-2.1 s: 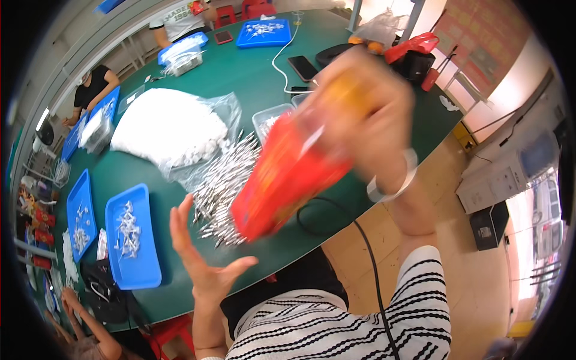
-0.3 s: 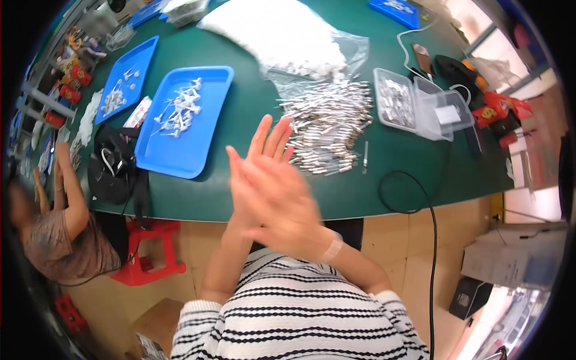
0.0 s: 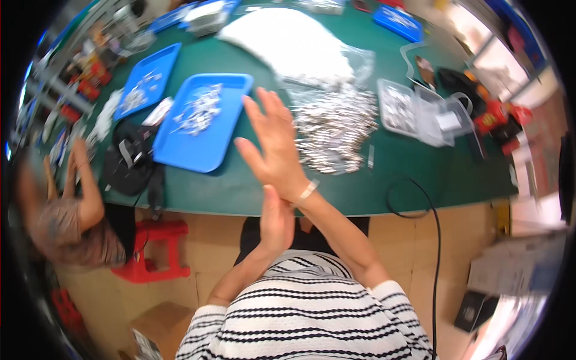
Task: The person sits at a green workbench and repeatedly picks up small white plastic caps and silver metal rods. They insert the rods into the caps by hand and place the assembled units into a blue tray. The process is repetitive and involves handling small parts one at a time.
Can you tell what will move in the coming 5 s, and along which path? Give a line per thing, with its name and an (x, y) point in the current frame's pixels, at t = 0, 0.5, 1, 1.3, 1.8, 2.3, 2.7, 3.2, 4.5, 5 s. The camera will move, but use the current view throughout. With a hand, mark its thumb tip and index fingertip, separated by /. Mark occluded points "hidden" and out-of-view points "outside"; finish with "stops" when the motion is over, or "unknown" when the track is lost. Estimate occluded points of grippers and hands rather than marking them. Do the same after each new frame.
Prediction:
left hand: (264, 186)/(281, 161) (299, 225)/(305, 159) (339, 210)/(336, 156) (327, 173)/(274, 94) (321, 191)/(324, 119) (352, 205)/(348, 139) (220, 102)/(250, 66) (332, 189)/(346, 184) (329, 141)/(348, 132) (369, 85)/(366, 84)
right hand: (243, 150)/(251, 105) (310, 114)/(340, 56) (366, 92)/(331, 45) (303, 168)/(323, 97) (313, 132)/(341, 68) (363, 130)/(369, 78) (248, 233)/(260, 181) (335, 165)/(303, 158) (301, 204)/(298, 165) (359, 202)/(358, 185)

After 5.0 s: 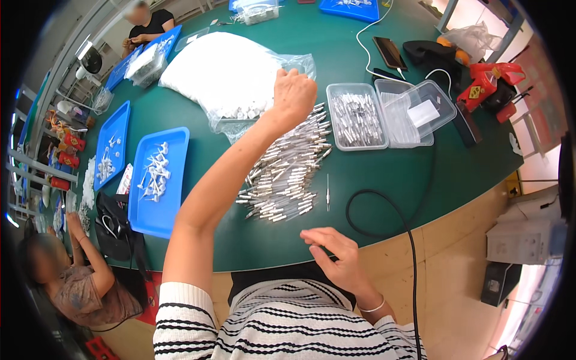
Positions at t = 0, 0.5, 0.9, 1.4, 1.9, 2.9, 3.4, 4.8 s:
silver metal rod: hidden hidden (274, 104) (270, 210) (279, 213) (298, 204) (304, 202) (283, 181)
left hand: (312, 95)/(308, 94) (313, 100)/(309, 100) (268, 106)/(278, 112) (268, 214)/(266, 208) (263, 214)/(264, 205) (272, 201)/(271, 199) (264, 197)/(264, 196) (254, 185)/(255, 171)
right hand: (312, 248)/(306, 233) (312, 251)/(304, 242) (311, 234)/(311, 214) (274, 220)/(276, 209) (273, 217)/(273, 206) (289, 207)/(291, 197) (297, 203)/(299, 194) (277, 185)/(277, 178)

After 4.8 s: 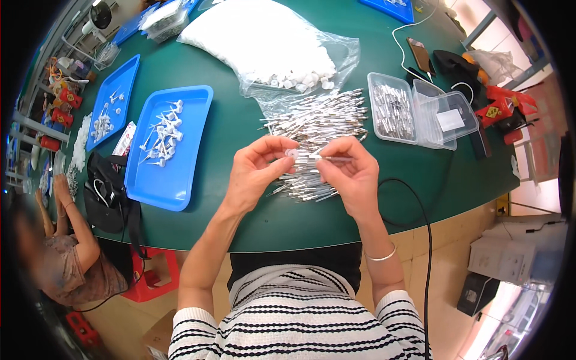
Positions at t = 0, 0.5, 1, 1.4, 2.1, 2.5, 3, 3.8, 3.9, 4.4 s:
silver metal rod: (330, 158) (311, 142) (313, 145) (312, 142) (315, 145) (311, 149) (310, 151) (308, 151) stops
left hand: (292, 159)/(294, 144) (281, 155)/(284, 138) (280, 151)/(286, 136) (283, 152)/(286, 147) (275, 150)/(286, 138) (274, 148)/(285, 143) (272, 146)/(287, 144) stops
right hand: (322, 162)/(325, 154) (306, 148)/(302, 137) (311, 147)/(309, 141) (311, 144)/(308, 140) (312, 147)/(311, 142) (306, 152)/(307, 147) (303, 154)/(305, 149) (300, 155)/(304, 150) stops

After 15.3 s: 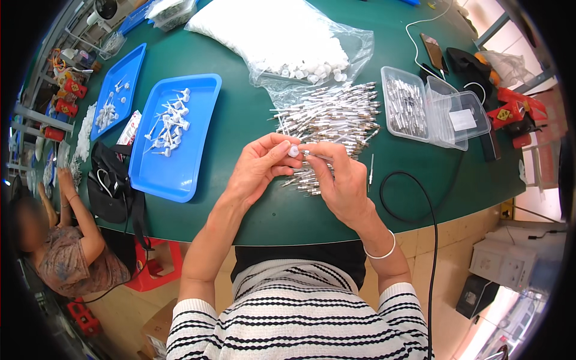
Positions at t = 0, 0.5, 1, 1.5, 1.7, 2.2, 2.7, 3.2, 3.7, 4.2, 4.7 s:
silver metal rod: (314, 156) (314, 156) (312, 157) (311, 157) (314, 155) (318, 154) (329, 143) (322, 142) (322, 142) (323, 141) (328, 147)
left hand: (285, 141)/(296, 143) (286, 142)/(296, 142) (285, 142)/(296, 143) (286, 143)/(297, 143) (286, 143)/(297, 144) (286, 143)/(299, 146) (290, 149)/(297, 144) (297, 150)/(298, 143) (296, 147)/(296, 143) (292, 145)/(295, 142) (283, 142)/(293, 136)
right hand: (310, 157)/(314, 147) (310, 157)/(315, 148) (308, 160)/(311, 148) (307, 160)/(309, 150) (310, 157)/(314, 149) (311, 156)/(317, 148) (328, 146)/(327, 140) (321, 144)/(321, 140) (324, 142)/(318, 139) (323, 143)/(315, 136) (320, 149)/(320, 141)

